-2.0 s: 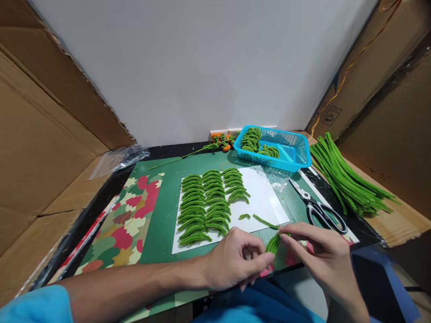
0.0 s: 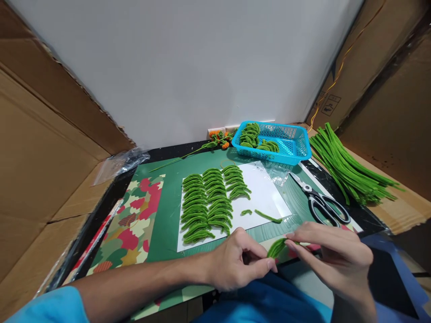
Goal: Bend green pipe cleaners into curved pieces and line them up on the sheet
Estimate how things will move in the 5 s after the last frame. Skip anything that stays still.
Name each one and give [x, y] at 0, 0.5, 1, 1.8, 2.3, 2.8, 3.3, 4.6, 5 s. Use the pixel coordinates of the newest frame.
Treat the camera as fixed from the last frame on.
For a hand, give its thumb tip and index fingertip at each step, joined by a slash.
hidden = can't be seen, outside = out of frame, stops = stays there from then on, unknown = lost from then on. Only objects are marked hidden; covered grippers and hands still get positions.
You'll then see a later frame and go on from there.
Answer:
folded green pipe cleaner leaf: [276, 248] [272, 247] [276, 251] [276, 247] [276, 246] [275, 242] [273, 234] [256, 212] [250, 214]
left hand: [281, 268]/[273, 284] [278, 267]/[257, 285] [282, 278]/[273, 292] [281, 272]/[273, 290] [281, 269]/[274, 287] [277, 263]/[266, 283] [271, 239]/[268, 275] [252, 214]/[254, 219] [247, 218]/[246, 221]
right hand: [289, 241]/[290, 246] [284, 244]/[289, 258] [287, 247]/[289, 250] [289, 246]/[288, 248] [292, 244]/[288, 246] [293, 240]/[289, 248] [294, 236]/[292, 246] [269, 217]/[261, 216] [265, 221]/[255, 220]

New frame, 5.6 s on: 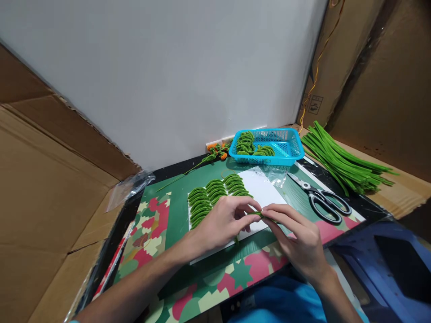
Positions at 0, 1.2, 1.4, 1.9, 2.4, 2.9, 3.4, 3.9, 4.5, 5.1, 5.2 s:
folded green pipe cleaner leaf: [257, 214] [264, 222] [263, 223] [263, 220] [269, 227] [267, 223] [269, 216] [266, 215] [262, 218] [267, 218] [267, 219]
left hand: [263, 217]/[264, 216] [261, 225]/[269, 232] [259, 224]/[267, 232] [266, 211]/[265, 214] [279, 225]/[278, 222] [280, 234]/[270, 221] [277, 221]/[270, 219] [272, 217]/[266, 217] [269, 221]/[266, 216] [263, 217]/[265, 216] [262, 218]/[266, 218]
right hand: [270, 219]/[260, 217] [269, 217]/[264, 220] [268, 217]/[264, 219] [271, 221]/[268, 220] [274, 225]/[272, 221] [273, 224]/[269, 221] [279, 218]/[272, 218] [275, 220]/[272, 214] [277, 223]/[268, 222] [267, 217]/[265, 216] [266, 217]/[264, 217]

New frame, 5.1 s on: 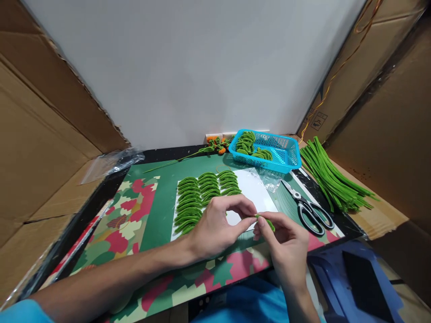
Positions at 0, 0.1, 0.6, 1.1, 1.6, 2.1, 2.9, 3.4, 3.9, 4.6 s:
folded green pipe cleaner leaf: [260, 220] [259, 221] [242, 204] [240, 204] hidden hidden [237, 202] stops
short green pipe cleaner strip: [256, 217] [256, 217] [256, 217] [258, 220] [259, 222] [272, 222] [267, 233] [269, 218] [273, 231] [271, 236]
left hand: [255, 219]/[258, 218] [254, 220]/[258, 219] [239, 203]/[241, 204] [235, 204]/[235, 206] [254, 222]/[255, 217] [258, 217]/[255, 230] [252, 232]/[238, 254] [255, 225]/[251, 240] [273, 245]/[267, 264] [274, 254]/[260, 260]
right hand: [259, 218]/[257, 218] [258, 219]/[256, 218] [262, 216]/[260, 213] [262, 220]/[263, 224] [269, 222]/[267, 229] [282, 224]/[277, 233] [267, 223]/[275, 237] [280, 203]/[278, 223] [275, 214]/[272, 222] [272, 226]/[273, 224]

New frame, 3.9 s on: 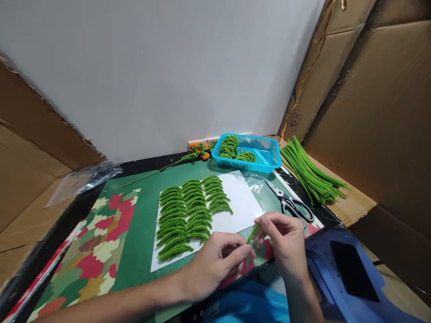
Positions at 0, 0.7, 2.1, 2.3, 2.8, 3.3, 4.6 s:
short green pipe cleaner strip: [253, 234] [253, 240] [248, 252] [247, 254] [245, 253] [245, 254] [245, 245]
left hand: [255, 248]/[253, 268] [255, 257]/[245, 265] [257, 273]/[240, 291] [254, 271]/[241, 287] [248, 265]/[239, 283] [252, 268]/[244, 285] [243, 236]/[239, 258]
right hand: [255, 217]/[253, 225] [254, 229]/[255, 227] [248, 247]/[247, 252] [251, 249]/[249, 259] [250, 249]/[247, 258] [249, 249]/[246, 257] [247, 252]/[249, 255]

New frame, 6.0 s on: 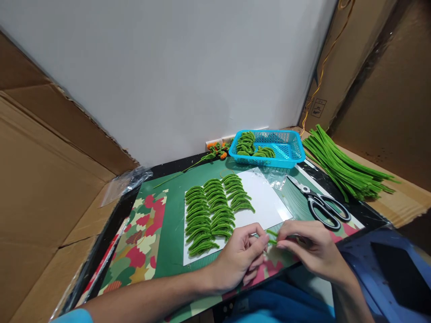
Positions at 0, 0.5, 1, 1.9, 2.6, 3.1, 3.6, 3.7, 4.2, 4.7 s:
short green pipe cleaner strip: [272, 238] [270, 239] [272, 239] [270, 240] [271, 242] [273, 243] [272, 243] [272, 243] [273, 245] [274, 248]
right hand: [277, 240]/[280, 249] [278, 237]/[276, 248] [281, 236]/[282, 249] [277, 240]/[280, 251] [281, 241]/[283, 252] [282, 241]/[290, 255] [277, 243]/[279, 247] [278, 243]/[279, 250] [279, 248]/[281, 257] [280, 254]/[281, 261]

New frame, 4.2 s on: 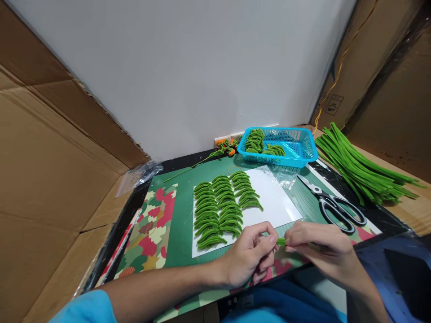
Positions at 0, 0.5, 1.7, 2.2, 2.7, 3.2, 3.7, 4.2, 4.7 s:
short green pipe cleaner strip: [281, 242] [283, 246] [282, 240] [288, 236] [284, 241] [280, 236] [278, 232] [279, 236] [275, 222]
left hand: [281, 236]/[274, 248] [282, 237]/[277, 247] [281, 236]/[274, 239] [294, 262]/[277, 236] [286, 243]/[277, 245] [279, 233]/[273, 240] [279, 232]/[274, 238] [279, 233]/[273, 239] [275, 222]/[270, 228]
right hand: [288, 246]/[290, 255] [289, 252]/[290, 259] [287, 246]/[279, 239] [290, 244]/[289, 251] [289, 241]/[287, 247] [284, 240]/[283, 249] [286, 240]/[278, 242] [284, 236]/[280, 241] [278, 228]/[275, 233]

